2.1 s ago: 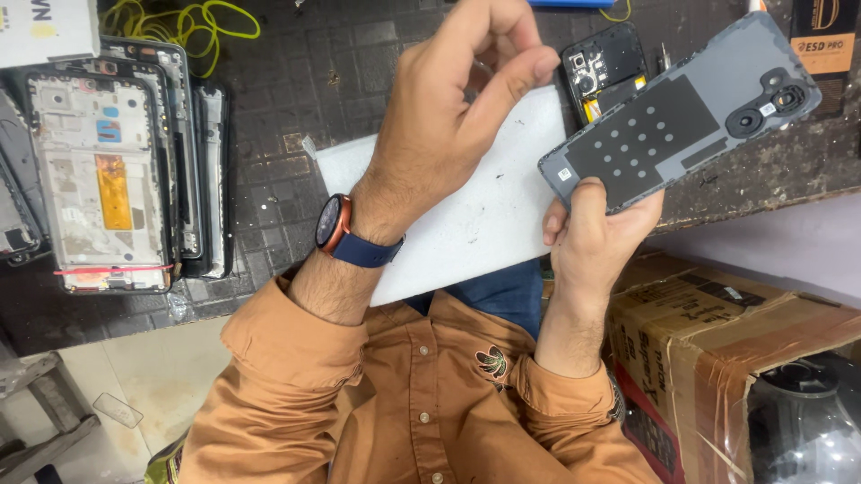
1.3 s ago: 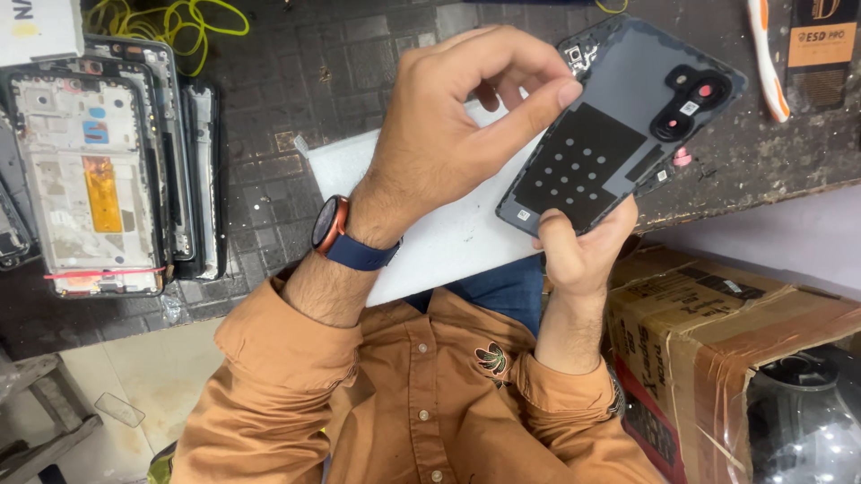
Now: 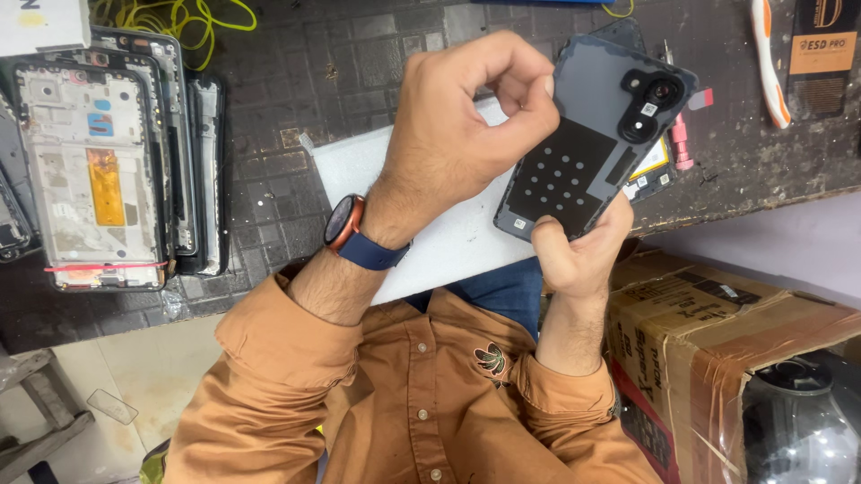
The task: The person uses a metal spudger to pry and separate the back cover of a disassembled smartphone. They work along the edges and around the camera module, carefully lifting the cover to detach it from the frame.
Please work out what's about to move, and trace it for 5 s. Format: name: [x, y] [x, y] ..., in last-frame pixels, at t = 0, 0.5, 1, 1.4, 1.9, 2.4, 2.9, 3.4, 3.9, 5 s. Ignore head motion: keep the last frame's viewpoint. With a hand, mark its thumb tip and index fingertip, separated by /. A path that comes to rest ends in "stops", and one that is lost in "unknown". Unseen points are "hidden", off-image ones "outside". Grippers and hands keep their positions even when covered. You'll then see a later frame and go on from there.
grey phone back cover: [597, 141] [604, 141] [599, 134] [580, 135] [597, 123] [607, 115] [600, 118] [589, 139] [582, 146] [575, 138]
left hand: [546, 86]/[546, 86] [551, 80]/[557, 76] [556, 71]/[556, 62] [550, 70]/[550, 62] [550, 68]/[548, 54] [560, 98]/[543, 101] [529, 57]/[517, 81] [550, 54]/[542, 46] [538, 47]/[529, 50] [530, 49]/[519, 56]
right hand: [554, 221]/[550, 194] [556, 218]/[554, 189] [552, 214]/[544, 192] [537, 202]/[544, 175] [547, 201]/[555, 167] [555, 191]/[565, 152] [549, 197]/[556, 160] [559, 217]/[553, 190] [560, 221]/[553, 194] [554, 219]/[541, 202]

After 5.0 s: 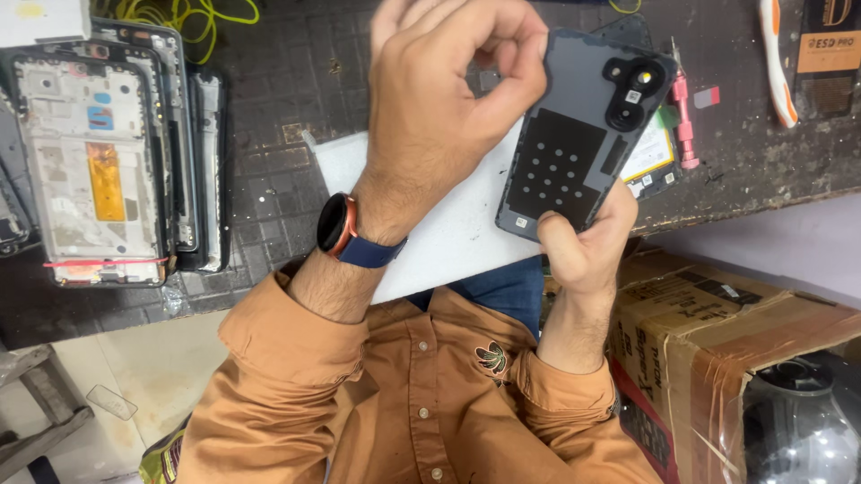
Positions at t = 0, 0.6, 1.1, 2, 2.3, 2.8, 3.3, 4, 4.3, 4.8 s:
grey phone back cover: [583, 137] [580, 139] [566, 146] [653, 128] [665, 165] [666, 175] [675, 175] [679, 175] [680, 175] [664, 187]
thin metal spudger: hidden hidden hidden [780, 178] [820, 165] [817, 180] [823, 188] [821, 194] [822, 196] [783, 218]
left hand: [541, 45]/[530, 52] [524, 37]/[511, 38] [518, 27]/[511, 32] [557, 61]/[560, 45] [549, 105]/[550, 101] [553, 110]/[550, 104] [560, 104]/[556, 95] [579, 98]/[579, 90] [574, 101]/[577, 90] [571, 99]/[572, 89]
right hand: [560, 218]/[547, 201] [561, 219]/[548, 201] [555, 221]/[544, 197] [651, 180]/[667, 151] [631, 178]/[665, 151] [622, 180]/[640, 160] [634, 178]/[650, 157] [644, 177]/[647, 161] [641, 182]/[657, 160] [619, 188]/[643, 167]

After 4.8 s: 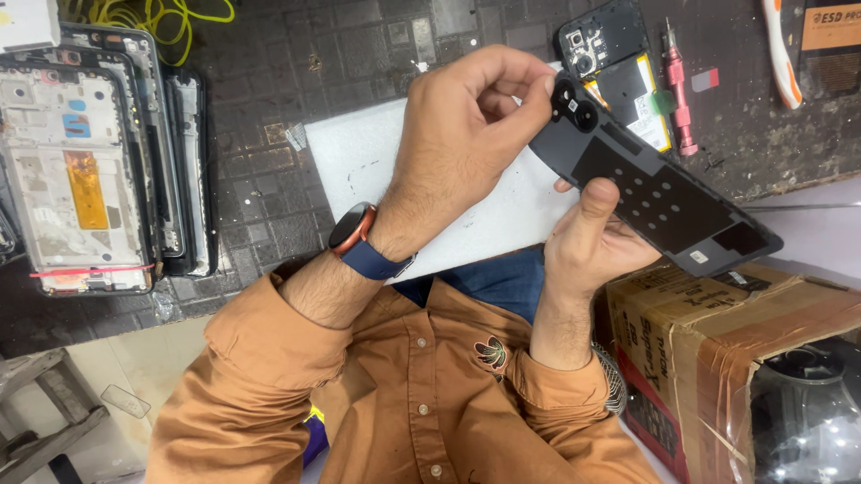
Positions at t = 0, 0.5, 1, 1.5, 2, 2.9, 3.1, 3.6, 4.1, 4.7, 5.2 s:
grey phone back cover: [648, 177] [650, 176] [567, 192] [637, 194] [657, 190] [629, 205] [623, 210] [680, 159] [680, 124] [661, 121] [650, 121]
thin metal spudger: [774, 207] [776, 210] [618, 266] [742, 238] [765, 214] [766, 170] [763, 167] [760, 199] [752, 205] [740, 197] [725, 199]
left hand: [547, 88]/[549, 77] [544, 91]/[541, 76] [544, 92]/[526, 80] [560, 115]/[543, 95] [534, 116]/[539, 130] [536, 110]/[537, 115] [509, 115]/[506, 136] [586, 144]/[587, 138] [572, 162]/[575, 155] [558, 171]/[550, 159] [562, 161]/[543, 156]
right hand: [601, 180]/[628, 156] [601, 174]/[627, 152] [536, 178]/[556, 175] [595, 184]/[637, 155] [620, 180]/[650, 153] [591, 208]/[618, 167] [589, 219]/[627, 163] [647, 188]/[693, 162] [642, 172]/[668, 197] [612, 172]/[653, 201] [605, 171]/[637, 208]

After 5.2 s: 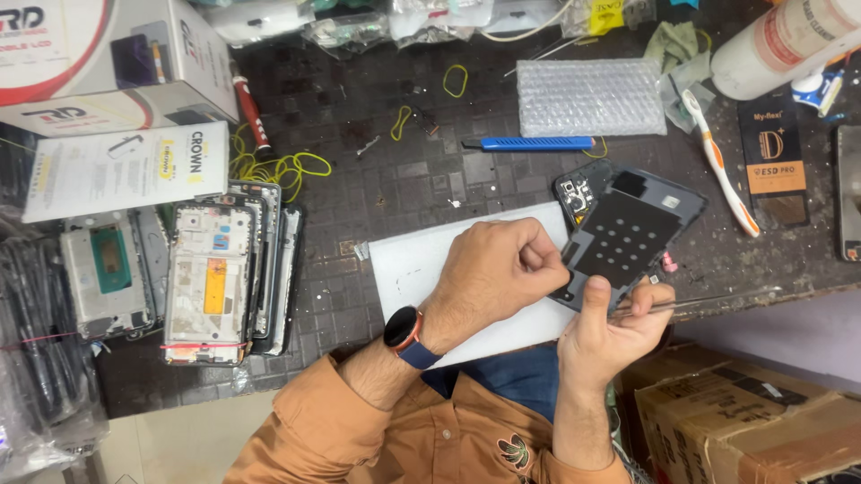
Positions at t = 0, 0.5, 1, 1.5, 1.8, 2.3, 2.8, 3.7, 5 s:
left hand: [560, 270]/[547, 266] [571, 271]/[562, 264] [564, 271]/[558, 264] [567, 266]/[559, 257] [561, 260]/[556, 260] [541, 231]/[537, 239] [571, 259]/[563, 254] [559, 258]/[552, 251] [580, 247]/[570, 227]

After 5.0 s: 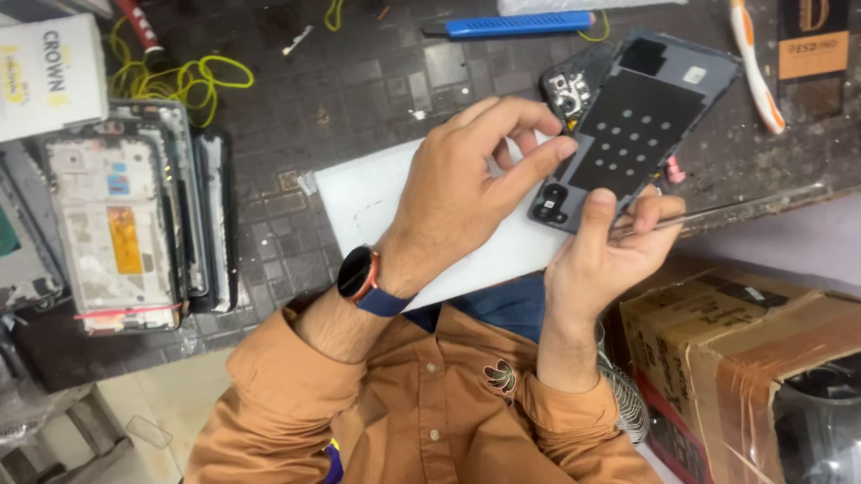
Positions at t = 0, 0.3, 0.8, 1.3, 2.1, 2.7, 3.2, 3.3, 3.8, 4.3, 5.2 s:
grey phone back cover: [632, 132] [628, 130] [612, 129] [625, 137] [594, 141] [578, 146] [571, 150] [589, 153] [528, 168] [625, 132] [700, 223]
thin metal spudger: [713, 210] [711, 208] [706, 202] [708, 211] [702, 197] [690, 194] [692, 194] [699, 201] [660, 188] [689, 203] hidden
white foam sheet: [444, 210] [444, 210] [444, 210] [444, 210] [444, 210] [444, 210] [444, 210] [444, 210] [444, 210] [444, 210] [387, 167]
left hand: [564, 155]/[551, 129] [553, 159]/[543, 144] [544, 149]/[530, 139] [499, 111]/[495, 108] [541, 112]/[533, 107] [524, 121]/[513, 122] [512, 108]/[499, 122] [496, 107]/[486, 118] [528, 103]/[528, 87] [497, 100]/[519, 93] [505, 98]/[399, 25]
right hand: [599, 191]/[631, 225] [595, 191]/[625, 223] [584, 187]/[624, 213] [595, 191]/[630, 222] [583, 188]/[620, 216] [571, 190]/[610, 218] [569, 191]/[615, 212] [580, 195]/[621, 218] [557, 206]/[609, 210] [535, 204]/[595, 212] [595, 196]/[645, 186]

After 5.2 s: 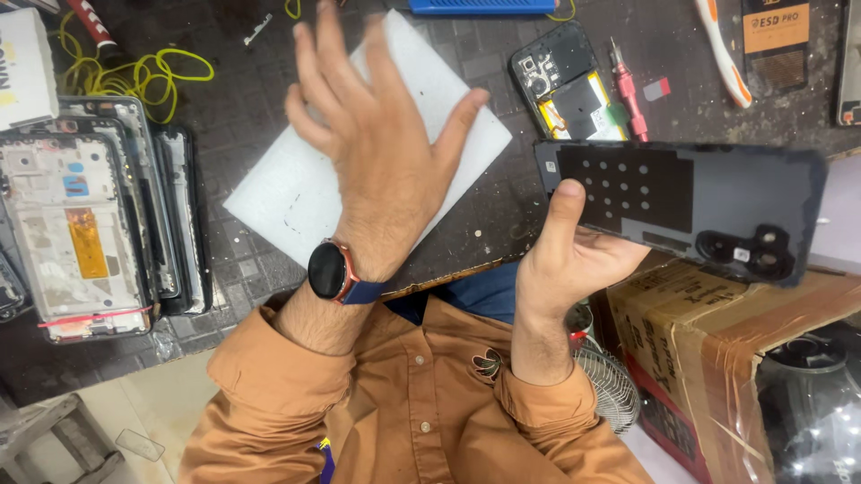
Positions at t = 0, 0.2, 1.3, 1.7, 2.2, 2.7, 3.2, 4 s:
grey phone back cover: [677, 208] [661, 182] [646, 102] [640, 103] [636, 105] [656, 109] stops
white foam sheet: [367, 161] [376, 164] [434, 219] stops
left hand: [482, 89]/[373, 16] [469, 101]/[373, 34] [501, 138]/[494, 131] [498, 144]/[491, 140] [497, 146]/[486, 146] [494, 121]/[485, 136] [513, 147]/[509, 145] [511, 149]/[493, 152]
right hand: [574, 185]/[623, 175] [564, 184]/[614, 170] [555, 144]/[591, 124] [549, 150]/[590, 128] [542, 152]/[596, 124] [569, 153]/[615, 126] [567, 163]/[610, 138] [561, 157]/[611, 133]

